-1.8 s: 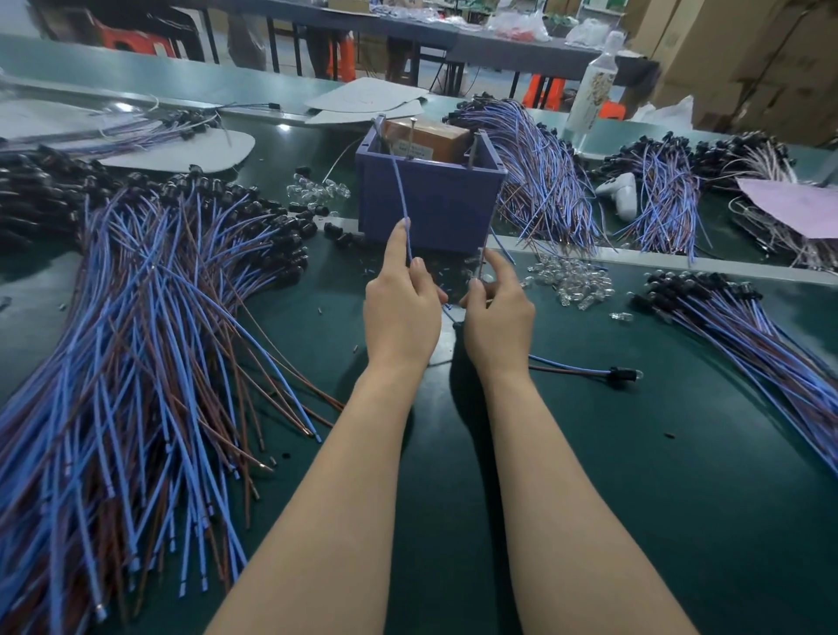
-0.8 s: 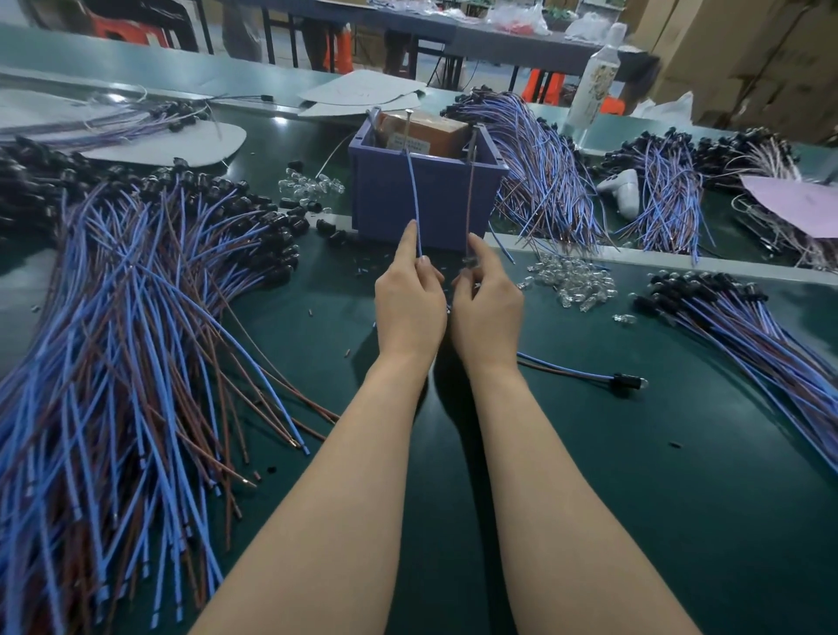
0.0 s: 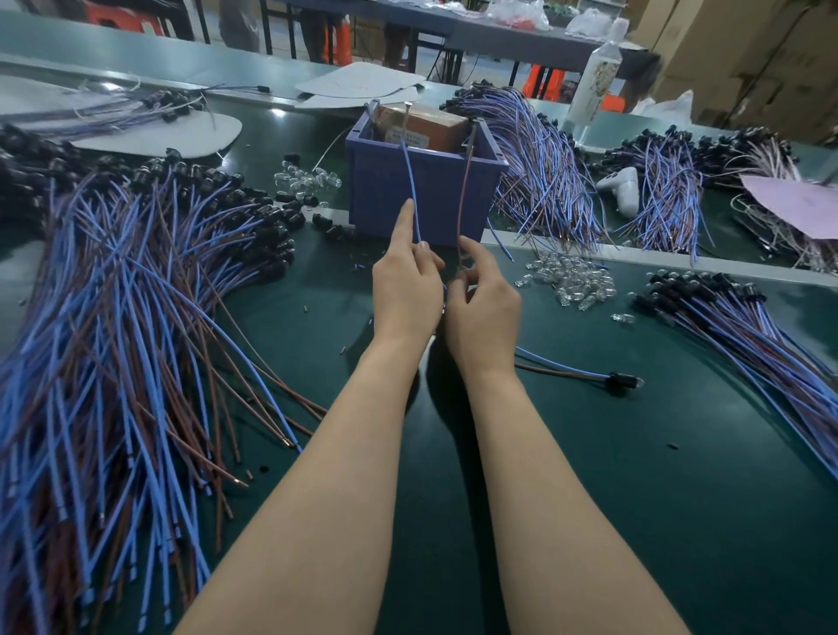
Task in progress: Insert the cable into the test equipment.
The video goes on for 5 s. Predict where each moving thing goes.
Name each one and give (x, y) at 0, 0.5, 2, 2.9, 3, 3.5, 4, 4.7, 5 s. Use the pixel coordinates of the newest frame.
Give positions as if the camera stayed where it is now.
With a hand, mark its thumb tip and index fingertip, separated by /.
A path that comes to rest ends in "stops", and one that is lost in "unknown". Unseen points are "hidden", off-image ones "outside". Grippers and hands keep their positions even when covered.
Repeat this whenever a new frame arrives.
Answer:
blue and brown cable with bulb socket: (520, 355) (520, 357) (520, 356) (481, 327) (469, 320) (749, 227) (821, 409) hidden hidden
left hand: (421, 241)/(405, 195) (423, 241)/(411, 196) (419, 241)/(405, 196) (430, 234)/(423, 211) (442, 223)/(443, 203) (673, 253)/(687, 257) (791, 378)/(778, 394) (489, 241)/(499, 229) (209, 223)/(206, 210)
right hand: (460, 277)/(458, 237) (459, 277)/(456, 239) (457, 276)/(454, 239) (443, 261)/(443, 252) (445, 277)/(442, 274) outside outside/(827, 414) (527, 289)/(522, 281) (259, 294)/(249, 299)

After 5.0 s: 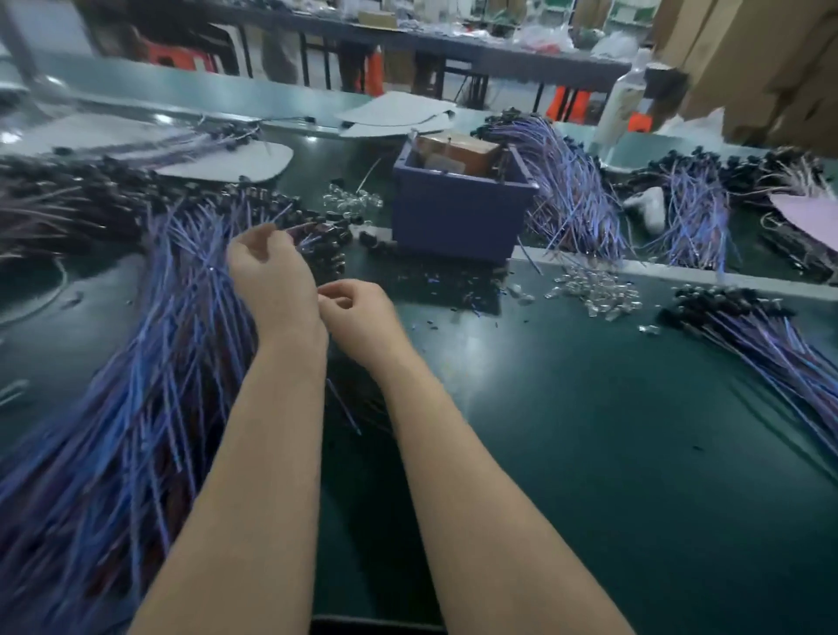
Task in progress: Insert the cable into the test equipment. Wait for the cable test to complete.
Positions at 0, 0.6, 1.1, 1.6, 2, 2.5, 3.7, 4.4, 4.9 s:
blue and brown cable with bulb socket: hidden hidden (334, 275) (555, 263) (576, 296) (581, 296) (506, 301) (503, 308) (494, 312)
left hand: (279, 237)/(278, 227) (240, 240)/(239, 231) (299, 236)/(303, 229) (520, 275)/(517, 304) (482, 299)/(481, 309) (435, 271)/(442, 293) (470, 276)/(481, 288) (468, 284)/(482, 289) (457, 268)/(445, 237)
right hand: (315, 299)/(306, 303) (288, 271)/(284, 282) (340, 241)/(318, 253) (623, 231)/(603, 228) (641, 287)/(623, 288) (652, 296)/(631, 294) (567, 268)/(546, 291) (530, 283)/(528, 279) (509, 289)/(515, 257)

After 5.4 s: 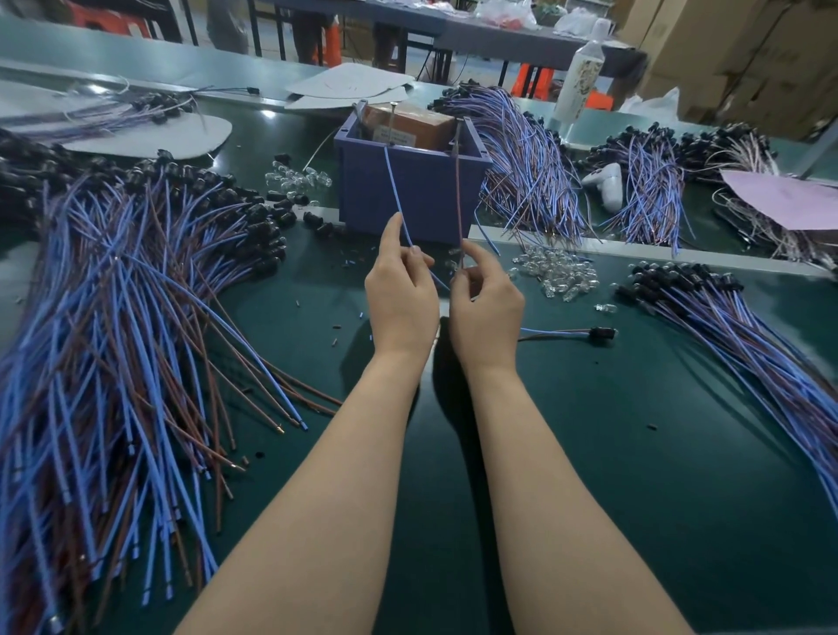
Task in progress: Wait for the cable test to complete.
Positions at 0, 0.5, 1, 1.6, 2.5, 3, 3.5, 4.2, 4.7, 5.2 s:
blue and brown cable with bulb socket: (449, 291) (446, 285) (444, 283) (443, 278) (456, 260) (827, 169) outside outside outside (830, 392)
left hand: (410, 247)/(396, 207) (409, 240)/(395, 203) (411, 239)/(399, 200) (414, 239)/(405, 200) (426, 221)/(428, 206) (640, 225)/(638, 238) (758, 325)/(785, 332) (673, 332)/(674, 337) (645, 320)/(647, 310) (637, 309)/(624, 293)
right hand: (464, 268)/(463, 240) (459, 272)/(458, 246) (461, 272)/(457, 244) (460, 270)/(455, 242) (451, 242)/(441, 225) (810, 155)/(801, 168) outside (703, 339)/(687, 323) (701, 316)/(696, 305) (638, 312)/(635, 292)

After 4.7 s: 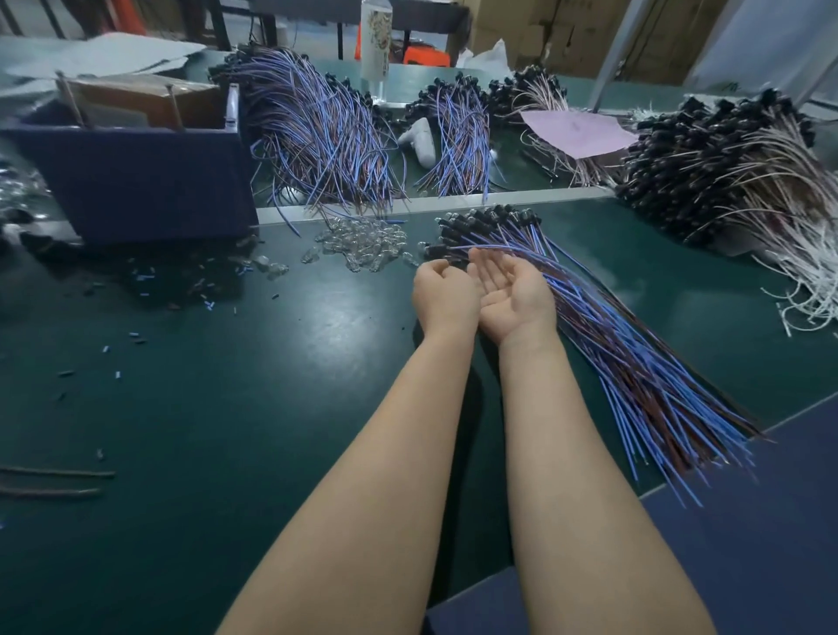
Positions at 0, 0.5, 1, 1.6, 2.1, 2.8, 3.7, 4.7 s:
blue and brown cable with bulb socket: (563, 327) (550, 318) (550, 325) (556, 333) (415, 294) stops
left hand: (447, 275)/(452, 264) (436, 266)/(428, 252) (434, 257)/(447, 267) (432, 272)/(433, 259) (418, 268)/(425, 259) outside outside (127, 237)/(140, 293)
right hand: (495, 259)/(486, 250) (445, 268)/(442, 248) (452, 267)/(449, 243) (450, 273)/(440, 256) (451, 268)/(443, 248) outside outside (307, 206)/(310, 205)

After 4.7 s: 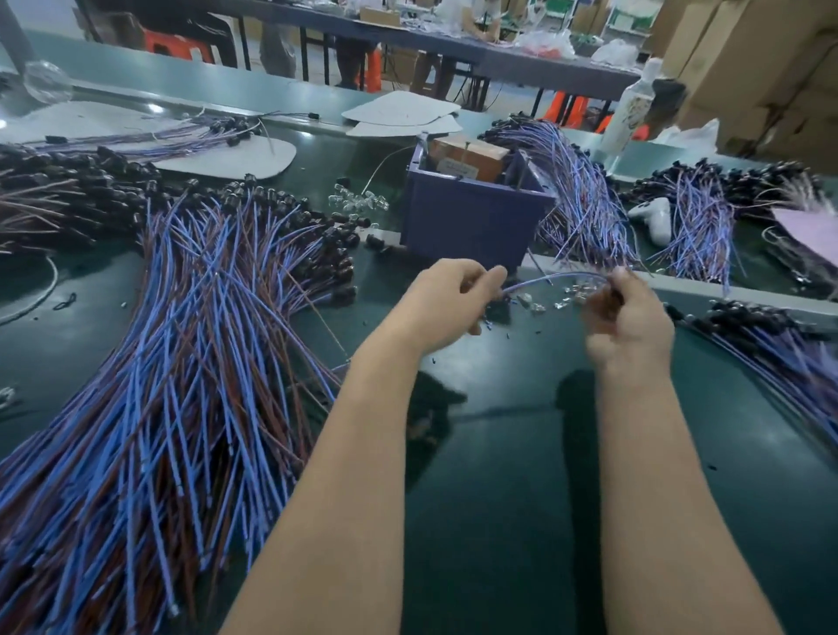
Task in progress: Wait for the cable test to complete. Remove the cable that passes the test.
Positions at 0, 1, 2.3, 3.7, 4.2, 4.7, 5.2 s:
blue and brown cable with bulb socket: (530, 280) (535, 309) (665, 321) (545, 325) (525, 336) (525, 327) (521, 327)
left hand: (500, 266)/(493, 307) (513, 308)/(516, 317) (424, 283)/(432, 266) (501, 288)/(507, 295) (478, 284)/(472, 265) (478, 280)/(467, 241) (478, 280)/(466, 237)
right hand: (612, 269)/(624, 271) (562, 287)/(560, 293) (643, 301)/(641, 304) (515, 300)/(511, 300) (530, 293)/(534, 270) (524, 292)/(528, 262) (522, 293)/(526, 263)

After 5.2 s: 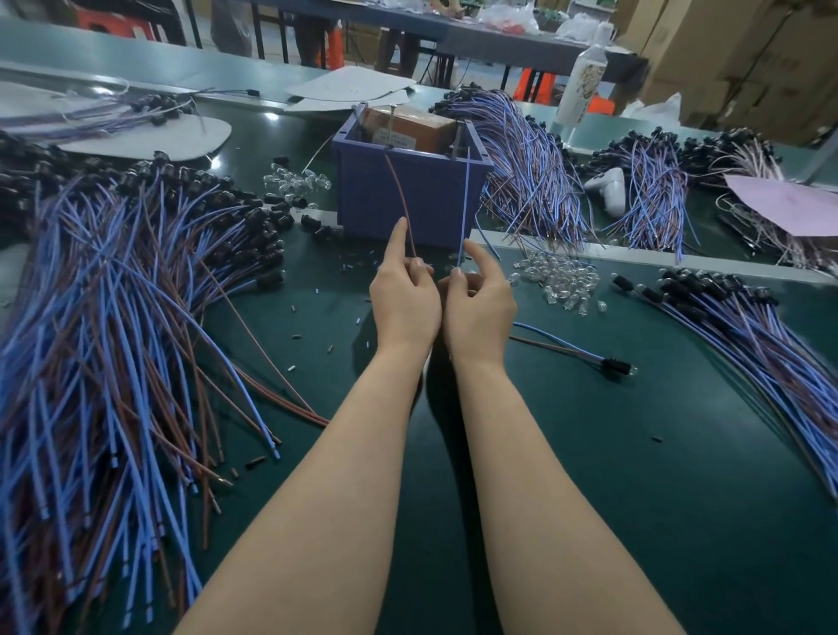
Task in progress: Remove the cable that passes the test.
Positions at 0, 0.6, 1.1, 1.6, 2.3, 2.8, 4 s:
blue and brown cable with bulb socket: (461, 306) (465, 306) (460, 305) (461, 306) (460, 306) (461, 307) (472, 290)
left hand: (412, 258)/(399, 213) (413, 256)/(395, 209) (406, 251)/(392, 212) (413, 251)/(402, 212) (413, 252)/(404, 211) (414, 253)/(403, 212) (448, 227)/(453, 225)
right hand: (459, 270)/(463, 238) (459, 272)/(462, 241) (457, 265)/(463, 235) (455, 267)/(459, 240) (451, 268)/(452, 243) (452, 270)/(451, 244) (449, 271)/(445, 271)

